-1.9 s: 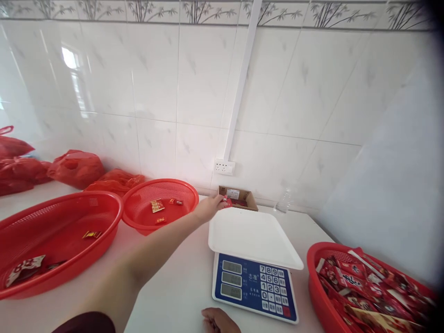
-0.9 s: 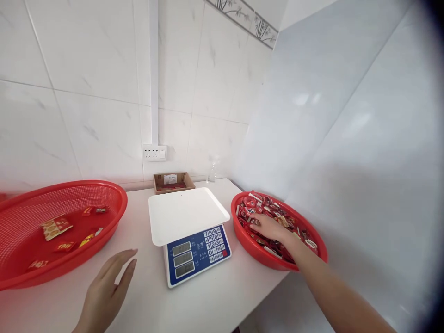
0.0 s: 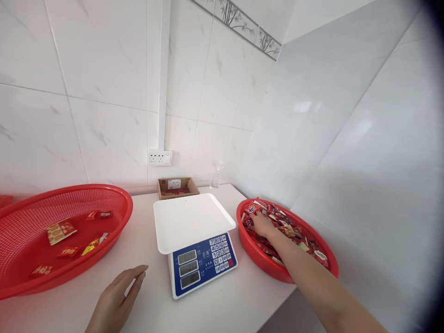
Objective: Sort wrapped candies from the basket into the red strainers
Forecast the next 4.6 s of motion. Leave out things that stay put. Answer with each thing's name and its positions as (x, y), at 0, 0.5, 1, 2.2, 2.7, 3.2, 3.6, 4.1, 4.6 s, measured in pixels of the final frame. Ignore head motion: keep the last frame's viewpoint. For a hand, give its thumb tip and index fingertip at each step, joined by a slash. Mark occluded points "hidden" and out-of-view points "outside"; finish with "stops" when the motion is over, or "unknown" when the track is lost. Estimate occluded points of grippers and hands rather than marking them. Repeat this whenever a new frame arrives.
red KitKat packets: hidden (253, 210) hidden (182, 217) stops
red KitKat candy: hidden hidden hidden hidden hidden hidden (258, 205) (218, 202) (182, 233)
right hand: (251, 226)/(249, 217) (251, 213)/(253, 209) unknown

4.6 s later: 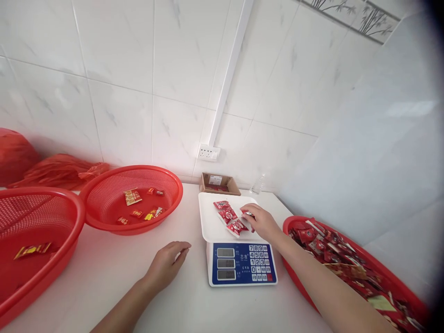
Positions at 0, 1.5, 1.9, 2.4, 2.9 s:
right hand: (243, 215)/(238, 213) (238, 193)/(237, 195) (228, 201)/(227, 202) (237, 221)/(243, 223) (251, 215)/(253, 219)

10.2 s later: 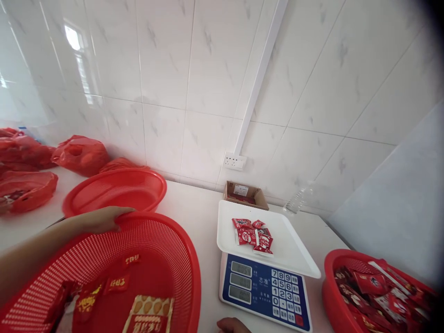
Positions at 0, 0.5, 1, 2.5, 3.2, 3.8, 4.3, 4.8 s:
red plastic strainer: (111, 282) (36, 216) stops
red plastic strainer: (117, 192) (117, 192) (167, 202) (165, 202) (165, 203) (165, 204) (170, 195) (170, 195)
red KitKat candy: (263, 240) (263, 240) (263, 240) (263, 240) (239, 217) (218, 188) (174, 215) (174, 215)
left hand: (116, 223)/(135, 210) (129, 200)/(143, 201) (171, 233)/(171, 229) (167, 236)/(171, 235) (167, 237)/(171, 235) (169, 237)/(172, 235) (160, 225)/(161, 220) (184, 238)/(188, 232)

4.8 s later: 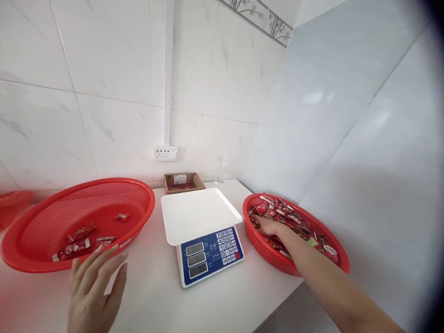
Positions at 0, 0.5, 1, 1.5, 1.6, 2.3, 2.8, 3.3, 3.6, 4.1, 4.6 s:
handful of red wrapped candies: hidden (261, 207) (212, 205) (194, 211) (194, 216) stops
left hand: (124, 265)/(127, 256) (148, 265)/(156, 257) (149, 266)/(158, 260) (148, 266)/(158, 260) (148, 266)/(158, 260) (150, 266)/(157, 260) stops

